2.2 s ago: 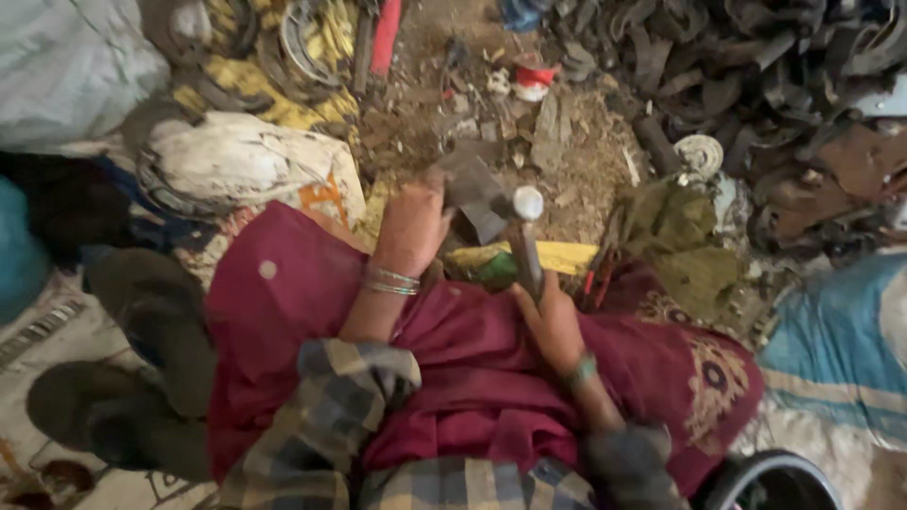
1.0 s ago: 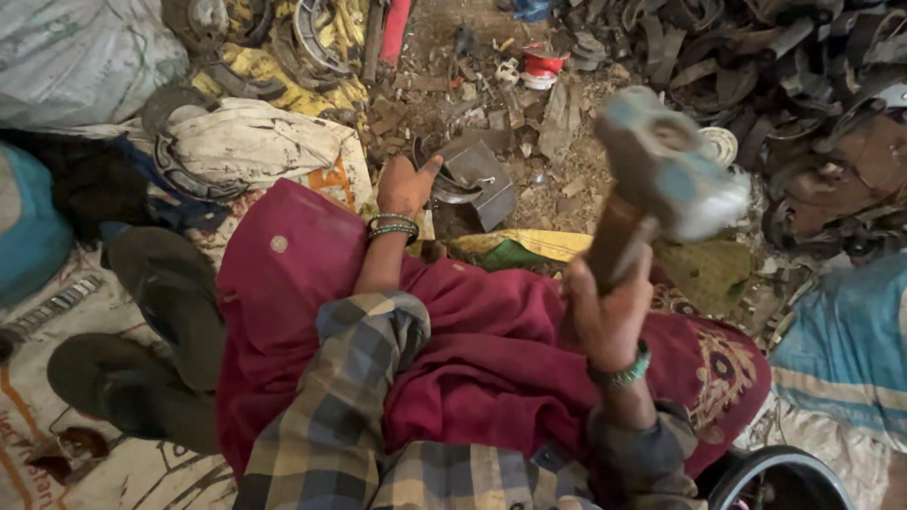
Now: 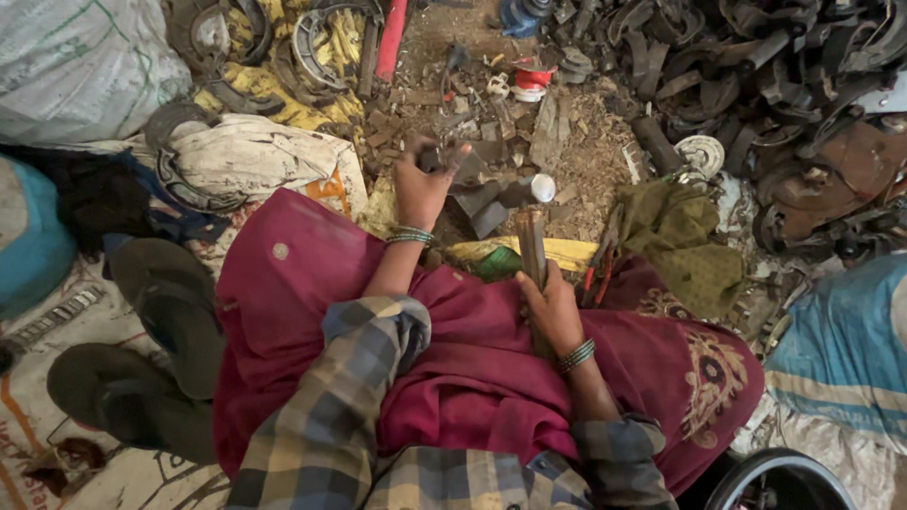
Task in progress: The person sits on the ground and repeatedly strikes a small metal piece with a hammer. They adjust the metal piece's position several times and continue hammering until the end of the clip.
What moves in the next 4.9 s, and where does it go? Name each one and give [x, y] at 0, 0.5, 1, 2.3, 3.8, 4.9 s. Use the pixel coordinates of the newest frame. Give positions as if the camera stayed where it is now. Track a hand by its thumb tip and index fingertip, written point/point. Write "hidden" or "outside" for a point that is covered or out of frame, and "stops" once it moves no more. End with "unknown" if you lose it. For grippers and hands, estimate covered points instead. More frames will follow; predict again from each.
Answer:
wooden-handled hammer: [531, 235] [629, 222] [551, 217] [573, 216] [522, 236] [698, 263]
curved metal brake shoe: [439, 156] [446, 166] [451, 175] [443, 177] [452, 173] [466, 188]
left hand: [465, 150]/[440, 155] [451, 162]/[436, 144] [464, 180]/[450, 158] [455, 184]/[437, 162] [457, 200]/[436, 152] [461, 204]/[464, 168]
right hand: [519, 273]/[535, 269] [575, 277]/[593, 258] [538, 267]/[549, 260] [554, 268]/[566, 262] [511, 274]/[520, 269] [591, 307]/[617, 288]

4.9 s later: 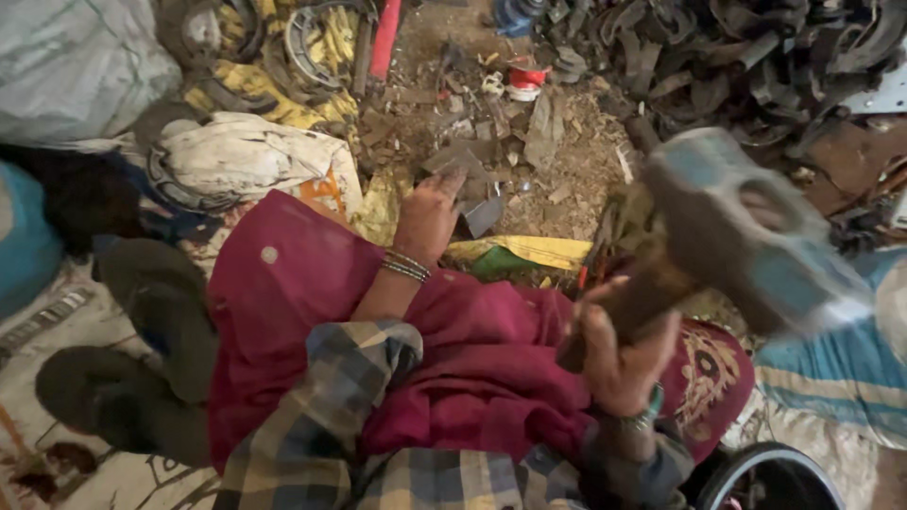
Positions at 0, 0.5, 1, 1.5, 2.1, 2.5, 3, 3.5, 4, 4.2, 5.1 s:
wooden-handled hammer: [694, 262] [608, 236] [546, 232] [617, 241] [608, 233] [766, 222] [615, 216] [529, 259] [550, 276] stops
curved metal brake shoe: [465, 187] [467, 173] [471, 185] [471, 182] [471, 181] [473, 176] [473, 182] [460, 192] [449, 169] [458, 174] [430, 141]
left hand: [460, 203]/[463, 168] [455, 194]/[456, 168] [448, 204]/[468, 170] [453, 198]/[466, 177] [451, 200]/[465, 175] [451, 197]/[464, 174] [449, 199]/[455, 182] [435, 204]/[452, 167] [454, 173]/[446, 167] [459, 179]/[445, 168] [451, 163]/[418, 159]
right hand: [589, 305]/[615, 287] [571, 296]/[585, 285] [543, 289]/[565, 270] [562, 288]/[583, 276] [560, 282]/[580, 267] [648, 295]/[672, 281] [575, 278]/[591, 265] [519, 284]/[536, 276] [541, 281]/[539, 292] stops

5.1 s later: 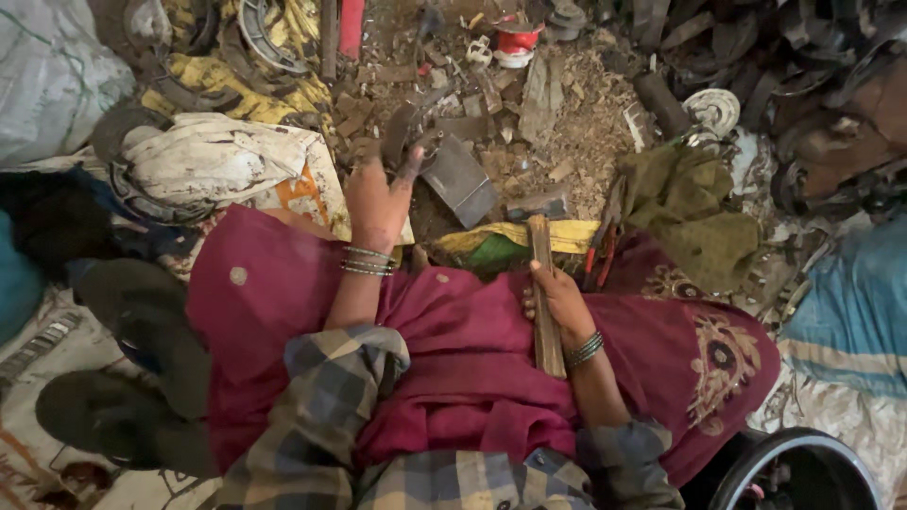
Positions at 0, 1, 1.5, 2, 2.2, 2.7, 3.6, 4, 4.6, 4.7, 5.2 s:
wooden-handled hammer: [541, 262] [534, 268] [582, 216] [574, 215] [583, 227] [616, 211] [490, 224] [585, 207] [528, 218] [583, 204] [527, 207]
curved metal brake shoe: [402, 133] [424, 165] [435, 173] [436, 172] [437, 165] [437, 157] [428, 157] [429, 159] [427, 165] [430, 160] [429, 156]
left hand: [425, 155]/[393, 153] [438, 181]/[416, 147] [430, 191]/[421, 158] [436, 194]/[423, 160] [433, 197]/[423, 166] [430, 188]/[414, 157] [422, 190]/[410, 155] [424, 185]/[407, 160] [428, 191]/[406, 173] [427, 189]/[404, 172] [427, 201]/[414, 185]
right hand: [536, 263]/[534, 277] [518, 281]/[524, 283] [535, 290]/[566, 267] [540, 286]/[566, 266] [531, 286]/[563, 268] [555, 280]/[580, 262] [490, 266]/[525, 245] [538, 273]/[565, 252] [513, 274]/[538, 250] [539, 276]/[569, 250] [512, 265]/[537, 245]

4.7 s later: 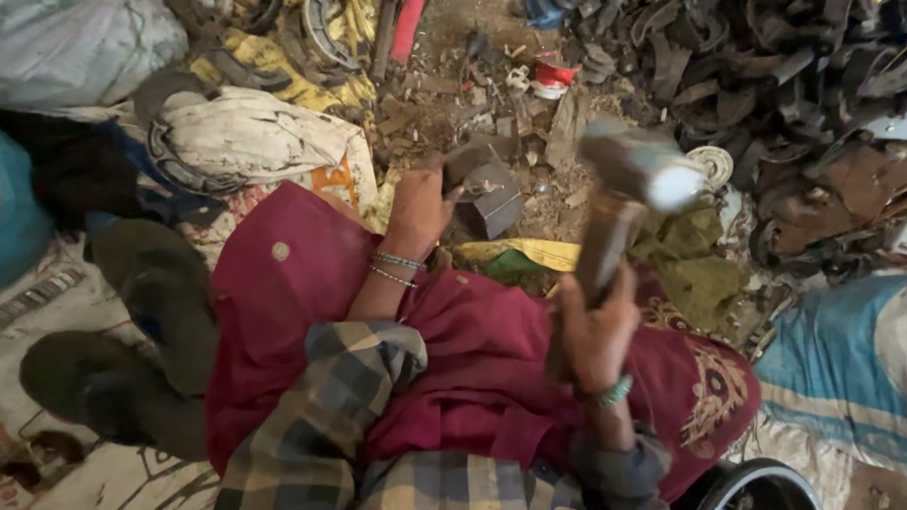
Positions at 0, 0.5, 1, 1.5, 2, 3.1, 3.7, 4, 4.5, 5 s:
wooden-handled hammer: [614, 220] [559, 221] [522, 238] [689, 240] [578, 248] [537, 268] [550, 264] [551, 257] [642, 264] [558, 283]
curved metal brake shoe: [465, 163] [462, 159] [465, 168] [457, 171] [451, 178] [443, 192] [453, 168] [466, 170] [481, 180] [471, 195]
left hand: [457, 190]/[438, 171] [453, 202]/[444, 185] [460, 195]/[451, 166] [469, 192]/[439, 173] [465, 192]/[436, 177] [447, 173]/[410, 152] [457, 180]/[442, 152] [468, 181]/[451, 148] [473, 205]/[478, 172] [468, 209]/[480, 183]
right hand: [565, 282]/[593, 262] [535, 271]/[559, 255] [511, 278]/[538, 257] [598, 289]/[628, 277] [550, 290]/[570, 278] [516, 283]/[523, 281] [517, 283]/[523, 272] [516, 281]/[523, 271] [570, 297]/[586, 285] [535, 299]/[551, 287]

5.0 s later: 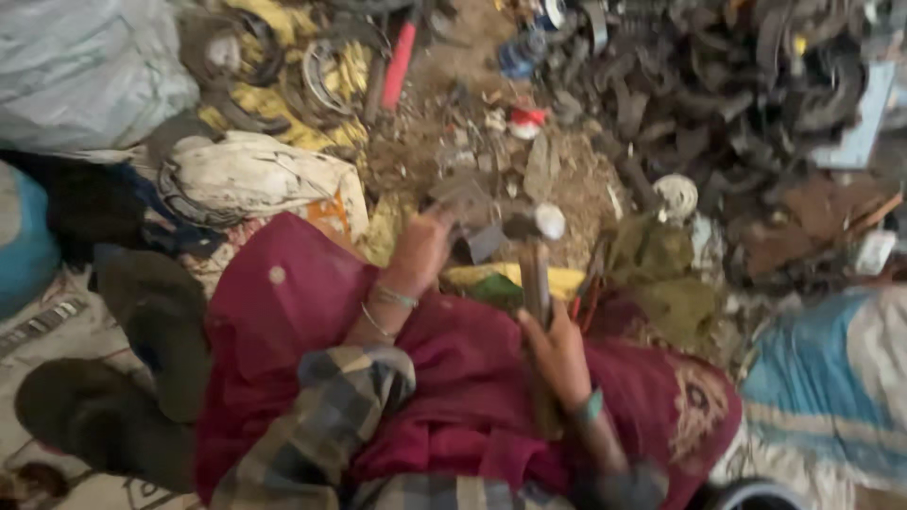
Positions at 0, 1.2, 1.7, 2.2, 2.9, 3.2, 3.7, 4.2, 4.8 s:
wooden-handled hammer: [534, 276] [543, 298] [512, 327] stops
curved metal brake shoe: [459, 207] [452, 188] [471, 185] [485, 215] [488, 229] [501, 228] [504, 237] [487, 245] [492, 229]
red-handled pliers: [592, 286] [592, 286] [608, 261] [625, 270] [546, 258] [537, 265] [534, 258] [526, 269] [537, 263]
left hand: [457, 220]/[467, 195] [460, 204]/[449, 172] [475, 200]/[459, 175] [496, 226]/[484, 197] [488, 237]/[482, 205] [492, 240]/[491, 208] [490, 240]/[490, 211] [472, 238]/[471, 218] [495, 239]/[489, 235]
right hand: [522, 303]/[538, 291] [536, 299]/[525, 312] [582, 283]/[594, 297] [619, 268]/[624, 279] [538, 299]/[538, 263] [524, 307]/[529, 263] [510, 295]/[509, 265] [495, 316]/[494, 300] [521, 313]/[521, 287]

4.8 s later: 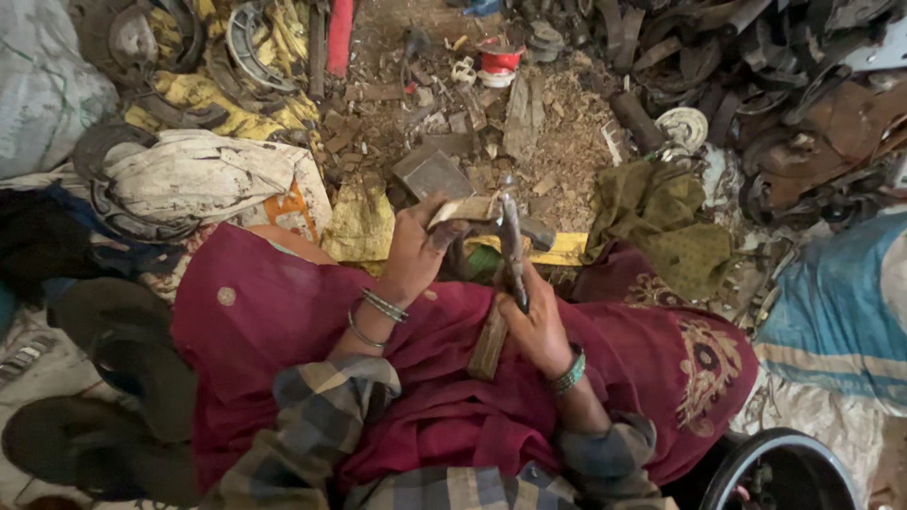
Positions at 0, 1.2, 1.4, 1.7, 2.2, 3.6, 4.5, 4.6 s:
curved metal brake shoe: [462, 213] [465, 206] [467, 208] [473, 228] [470, 234] [466, 229] [399, 175] [401, 174]
red-handled pliers: [512, 248] [510, 239] [509, 240] [511, 251] [506, 256] [592, 236] [561, 229] [565, 234]
left hand: [464, 225]/[462, 218] [468, 213]/[476, 214] [476, 221]/[468, 216] [465, 252]/[451, 217] [462, 231]/[449, 217] [454, 192]/[461, 199] [383, 163]/[416, 207] [382, 162]/[421, 193]
right hand: [504, 298]/[502, 271] [504, 299]/[490, 270] [508, 297]/[490, 274] [505, 299]/[495, 291] [503, 303]/[494, 287] [583, 245]/[592, 237] [554, 199]/[559, 188] [551, 198]/[560, 189]

